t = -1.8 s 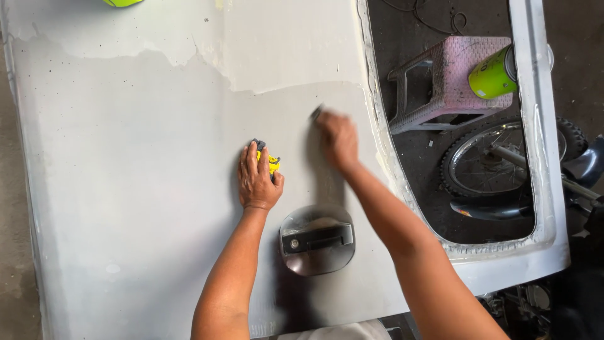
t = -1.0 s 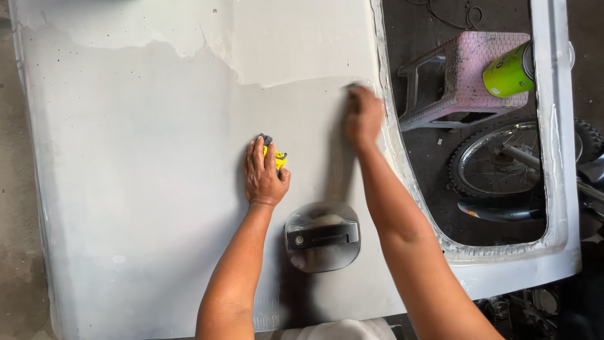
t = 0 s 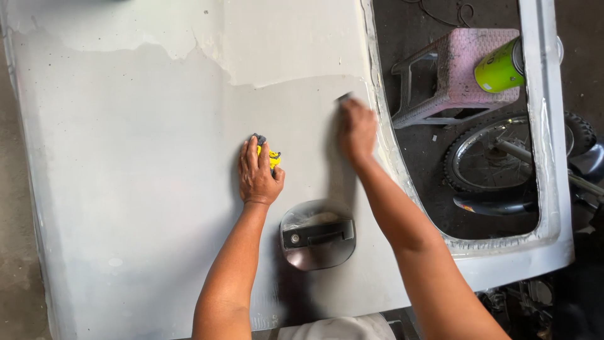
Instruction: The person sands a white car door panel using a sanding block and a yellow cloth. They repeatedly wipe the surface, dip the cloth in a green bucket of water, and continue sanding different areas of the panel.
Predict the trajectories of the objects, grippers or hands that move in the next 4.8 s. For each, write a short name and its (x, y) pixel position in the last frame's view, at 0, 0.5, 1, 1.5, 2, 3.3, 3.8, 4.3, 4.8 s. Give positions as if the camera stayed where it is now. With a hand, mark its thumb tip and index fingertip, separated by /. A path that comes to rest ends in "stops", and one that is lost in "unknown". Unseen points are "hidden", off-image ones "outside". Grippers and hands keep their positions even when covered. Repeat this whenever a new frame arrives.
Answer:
dark sanding block: (345, 101) (346, 104) (350, 92) (348, 95) (343, 128) (272, 151) (277, 106) (297, 88) (334, 110)
yellow and grey cloth: (266, 153) (268, 152) (269, 153) (268, 155) (266, 156) (258, 160) (252, 169) stops
left hand: (276, 166)/(264, 143) (277, 166)/(265, 143) (277, 168)/(266, 143) (276, 168)/(266, 144) (274, 170)/(263, 146) (264, 178)/(257, 150) (257, 186)/(252, 159) stops
right hand: (347, 117)/(343, 102) (351, 123)/(345, 108) (353, 106)/(349, 96) (355, 109)/(348, 97) (351, 141)/(344, 133) (290, 170)/(277, 155) (290, 125)/(282, 116) (304, 104)/(298, 92) (342, 125)/(335, 113)

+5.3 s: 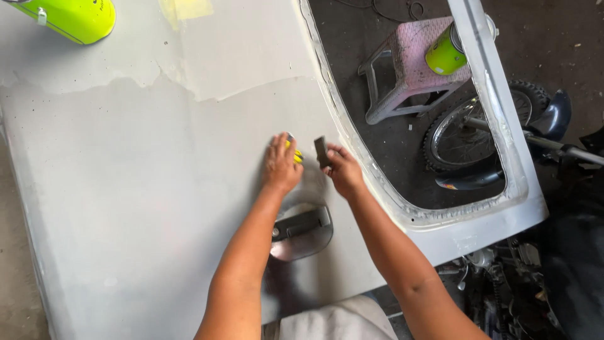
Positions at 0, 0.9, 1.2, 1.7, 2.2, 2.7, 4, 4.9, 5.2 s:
dark sanding block: (322, 152) (342, 221) (373, 285) outside outside outside outside outside outside
yellow and grey cloth: (293, 149) (259, 222) (304, 258) outside outside outside outside outside outside
left hand: (295, 162)/(289, 139) (260, 223)/(262, 211) (304, 249)/(310, 248) outside outside outside outside outside outside
right hand: (327, 155)/(323, 149) (345, 233)/(353, 212) (374, 297)/(383, 278) outside outside outside outside outside outside

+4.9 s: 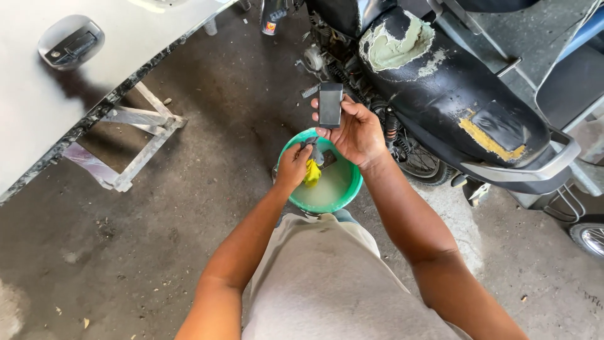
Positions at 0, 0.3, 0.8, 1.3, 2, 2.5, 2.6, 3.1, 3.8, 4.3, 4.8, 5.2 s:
dark sanding block: (329, 105) (331, 112) (326, 151) (318, 164) (325, 152) (330, 168) (325, 178) (327, 157) (299, 133) (284, 120) (145, 83) (131, 78)
yellow and grey cloth: (312, 164) (309, 163) (313, 171) (308, 161) (312, 168) (318, 174) (315, 173) (316, 168) (331, 160) (265, 127) (97, 100) (72, 95)
left hand: (310, 147)/(307, 157) (311, 145)/(306, 156) (315, 159)/(312, 155) (307, 173)/(300, 158) (299, 157)/(308, 159) (306, 163)/(312, 167) (303, 165)/(311, 169) (299, 159)/(303, 159) (335, 159)/(327, 160) (259, 120)/(258, 124) (76, 89)/(80, 93) (57, 88)/(57, 91)
right hand: (346, 102)/(326, 91) (347, 110)/(329, 98) (326, 162)/(315, 145) (317, 175)/(313, 169) (317, 162)/(317, 156) (327, 174)/(328, 166) (328, 182)/(325, 176) (321, 165)/(322, 157) (338, 158)/(330, 158) (282, 121)/(281, 122) (137, 81)/(143, 84) (124, 78)/(129, 78)

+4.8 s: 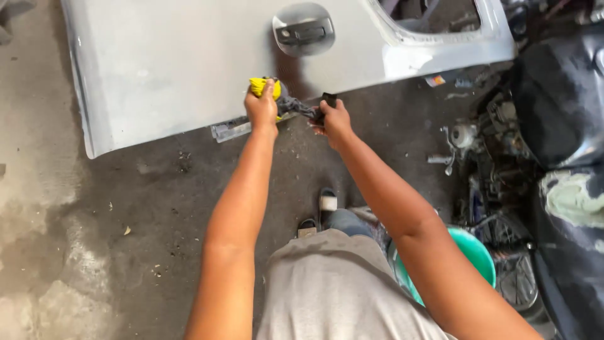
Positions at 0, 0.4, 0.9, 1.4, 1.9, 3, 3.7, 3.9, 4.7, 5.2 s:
dark sanding block: (327, 103) (312, 81) (336, 63) (348, 46) (351, 28) (330, 5) outside outside outside (254, 10)
yellow and grey cloth: (277, 95) (252, 68) (252, 67) (249, 29) outside outside (230, 9) (232, 6) (229, 12) (228, 12)
left hand: (270, 80)/(268, 82) (246, 58)/(241, 57) (273, 79)/(246, 60) (253, 34)/(238, 13) (350, 1)/outside outside (251, 23)/(238, 8) (251, 22)/(240, 7) (243, 25)/(231, 13) (242, 24)/(231, 11)
right hand: (324, 98)/(324, 101) (307, 79)/(308, 78) (333, 65)/(340, 58) (349, 50)/(354, 37) (356, 36)/(354, 27) (339, 13)/(336, 4) outside outside outside (271, 10)/(257, 9)

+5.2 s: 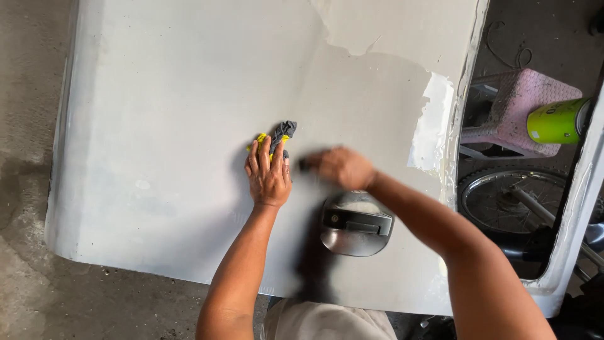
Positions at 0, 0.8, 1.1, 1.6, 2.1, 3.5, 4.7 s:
dark sanding block: (307, 164) (324, 61) (300, 184) (298, 206) (308, 160) (359, 115) (332, 103)
right hand: (326, 171)/(311, 167) (327, 81)/(322, 72) (321, 186)/(308, 180) (319, 219)/(304, 211) (322, 176)/(313, 167) (374, 132)/(366, 121) (347, 116)/(334, 106)

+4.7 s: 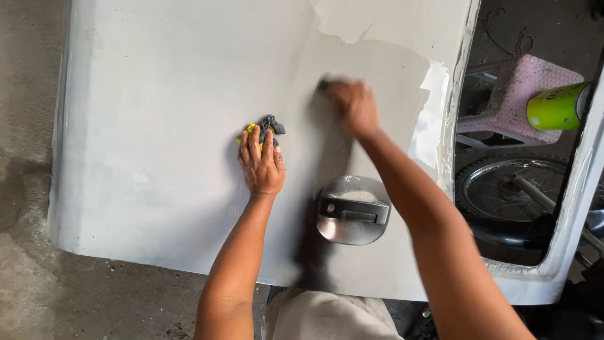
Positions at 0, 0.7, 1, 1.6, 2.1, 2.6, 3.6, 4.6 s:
dark sanding block: (326, 86) (326, 65) (308, 185) (348, 156) (330, 160) (296, 183) (304, 72) (350, 104)
yellow and grey cloth: (264, 131) (265, 133) (263, 131) (264, 130) (264, 130) (267, 129) (260, 129) (248, 141)
left hand: (277, 148)/(269, 130) (277, 147)/(270, 129) (278, 147)/(270, 129) (277, 147)/(268, 129) (277, 147)/(268, 130) (279, 147)/(270, 129) (274, 149)/(266, 130) (262, 162)/(254, 143)
right hand: (341, 100)/(328, 89) (332, 82)/(325, 65) (324, 190)/(312, 184) (359, 174)/(345, 168) (343, 174)/(333, 162) (319, 183)/(307, 175) (312, 92)/(305, 75) (359, 120)/(351, 107)

